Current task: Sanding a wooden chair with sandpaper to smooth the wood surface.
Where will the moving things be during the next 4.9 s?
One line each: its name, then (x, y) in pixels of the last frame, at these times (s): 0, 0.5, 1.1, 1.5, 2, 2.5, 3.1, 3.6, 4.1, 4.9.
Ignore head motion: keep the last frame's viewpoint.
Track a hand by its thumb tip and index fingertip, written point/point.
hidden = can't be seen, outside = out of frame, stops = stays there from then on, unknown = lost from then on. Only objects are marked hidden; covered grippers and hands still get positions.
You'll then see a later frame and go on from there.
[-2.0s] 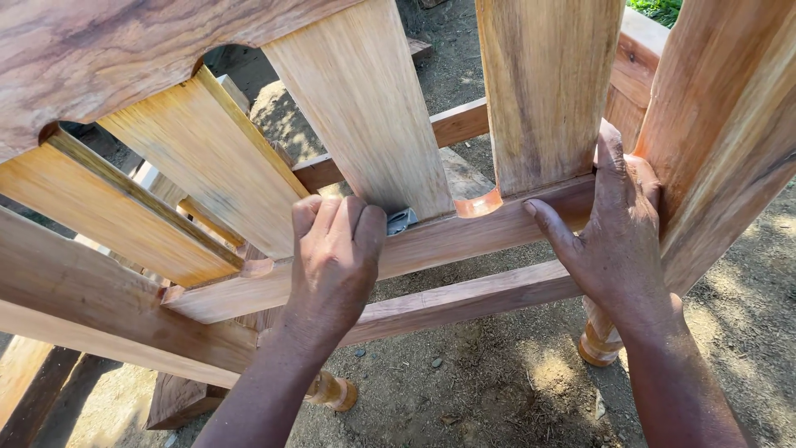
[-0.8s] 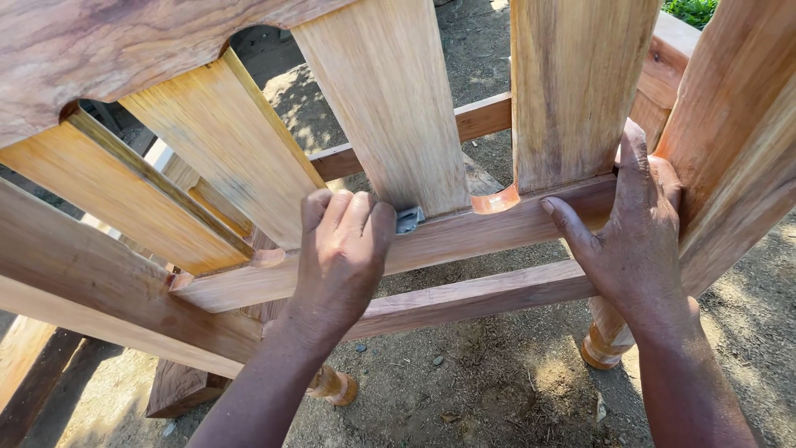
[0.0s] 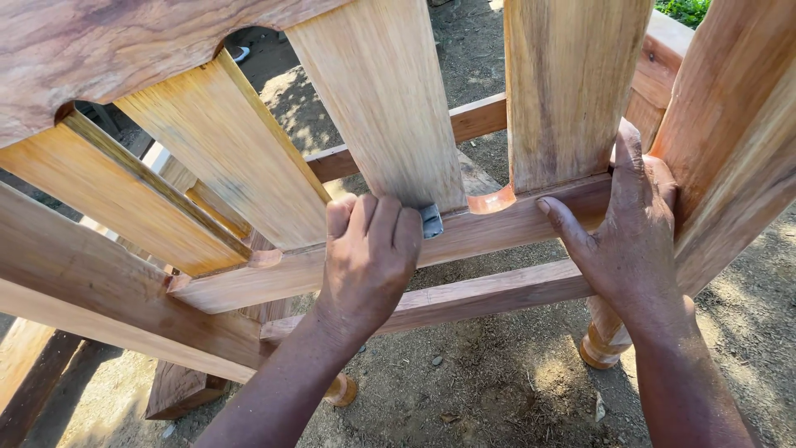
folded blue-gray sandpaper: (429, 221) (433, 219) (400, 145) (409, 188) (394, 198) (443, 221) (473, 220) (470, 228) (460, 228) (528, 341)
left hand: (405, 225)/(406, 223) (409, 223)/(409, 222) (360, 134)/(373, 142) (382, 191)/(389, 188) (374, 205)/(376, 202) (408, 225)/(418, 220) (438, 215)/(444, 231) (446, 220)/(445, 225) (434, 217)/(435, 230) (513, 339)/(500, 340)

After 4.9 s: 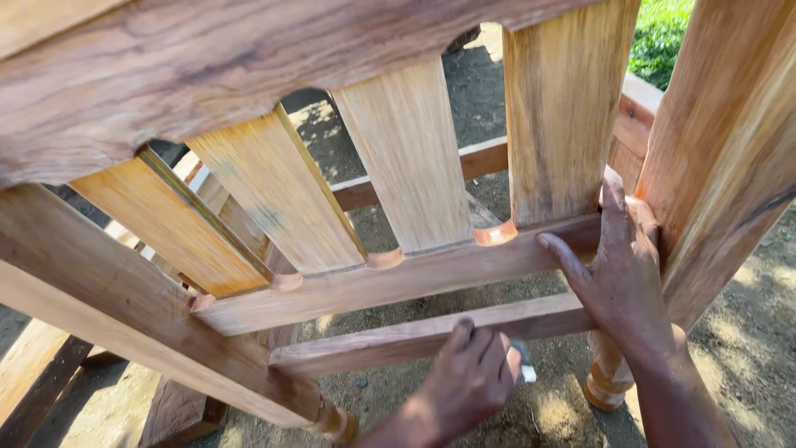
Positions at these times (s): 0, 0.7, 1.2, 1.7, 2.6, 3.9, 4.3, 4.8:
folded blue-gray sandpaper: (522, 361) hidden hidden hidden (308, 291) (308, 289) (316, 279) (308, 284)
right hand: (543, 242)/(613, 173) (538, 236)/(597, 173) (520, 221)/(551, 184) (541, 226)/(598, 173) (540, 229)/(581, 185) (554, 232)/(564, 229) (531, 225)/(577, 180) (539, 230)/(582, 198)

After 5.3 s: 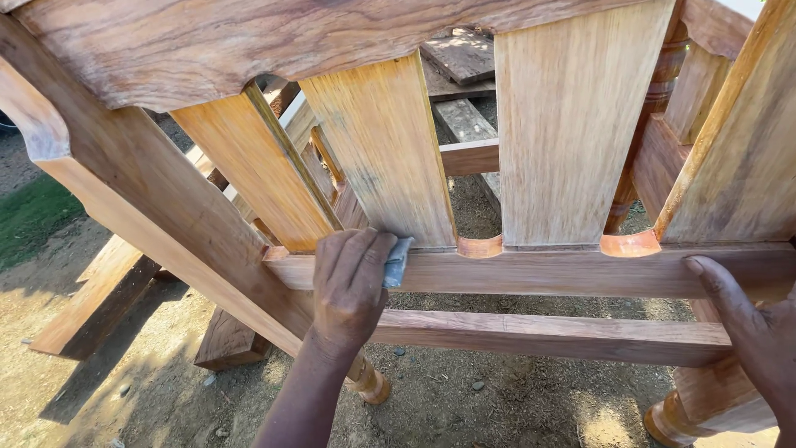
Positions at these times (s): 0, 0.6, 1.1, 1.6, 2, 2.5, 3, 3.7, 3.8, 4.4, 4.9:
folded blue-gray sandpaper: (396, 261) (389, 270) (370, 258) (385, 267) (376, 258) (389, 268) (383, 270) (381, 268) (379, 268) (412, 269) (429, 269)
left hand: (388, 256)/(387, 234) (384, 259)/(382, 242) (372, 249)/(371, 235) (382, 254)/(377, 237) (376, 256)/(377, 234) (384, 257)/(381, 239) (372, 262)/(373, 243) (367, 267)/(370, 242) (368, 270)/(373, 242) (394, 268)/(401, 239) (415, 269)/(422, 239)
right hand: (701, 273)/(706, 279) (704, 271)/(696, 268) (701, 268)/(687, 277) (700, 268)/(690, 281) (698, 268)/(691, 278) (697, 269)/(696, 274) (695, 268)/(695, 269) (696, 272)/(697, 279) (693, 269)/(697, 280) (697, 270)/(707, 276) (700, 286)/(696, 264)

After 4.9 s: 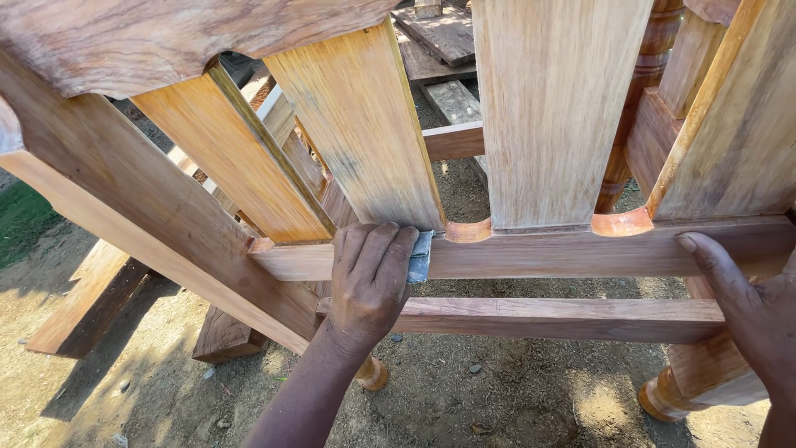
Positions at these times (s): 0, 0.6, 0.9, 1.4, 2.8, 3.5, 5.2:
folded blue-gray sandpaper: (419, 256) (430, 251) (429, 257) (398, 256) (393, 257) (424, 264) (391, 261)
left hand: (405, 257)/(410, 226) (425, 247)/(426, 225) (412, 245)/(411, 225) (387, 242)/(386, 226) (389, 253)/(391, 234) (420, 254)/(420, 238) (390, 259)/(377, 239)
right hand: (698, 266)/(693, 244) (684, 242)/(745, 232) (679, 241)/(749, 230) (682, 242)/(748, 233) (692, 235)/(792, 179) (688, 241)/(773, 191) unknown

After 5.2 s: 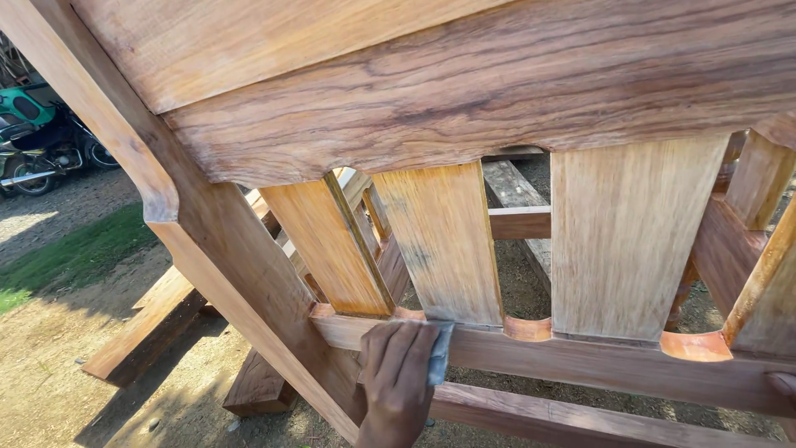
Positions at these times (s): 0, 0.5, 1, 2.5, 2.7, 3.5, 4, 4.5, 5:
folded blue-gray sandpaper: (438, 350) (458, 351) (447, 352) (406, 362) (365, 376) (421, 227) (435, 210) (425, 215) (430, 210)
left hand: (436, 346)/(427, 327) (457, 339)/(448, 323) (446, 349)/(440, 327) (402, 348)/(396, 337) (370, 364)/(359, 352) (424, 218)/(410, 204) (448, 203)/(444, 185) (438, 208)/(427, 185) (440, 206)/(428, 185)

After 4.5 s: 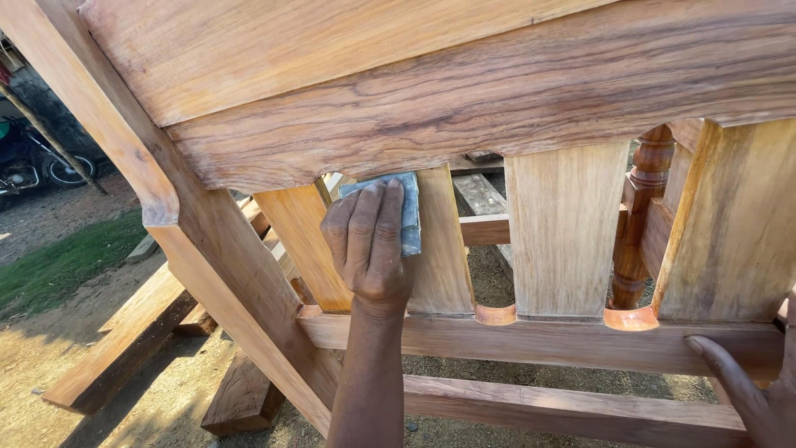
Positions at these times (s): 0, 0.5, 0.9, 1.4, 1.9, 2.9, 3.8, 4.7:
folded blue-gray sandpaper: (399, 209) (403, 205) (593, 290) (612, 209) (623, 190) (742, 264) (754, 242) (775, 170)
left hand: (410, 203)/(400, 184) (412, 202)/(401, 183) (588, 289)/(603, 267) (616, 215)/(630, 185) (618, 198)/(631, 167) (745, 281)/(769, 243) (755, 239)/(781, 210) (770, 170)/outside
right hand: (691, 362)/(693, 317) (712, 350)/(779, 300) (711, 355)/outside (719, 362)/outside (720, 354)/outside outside outside outside

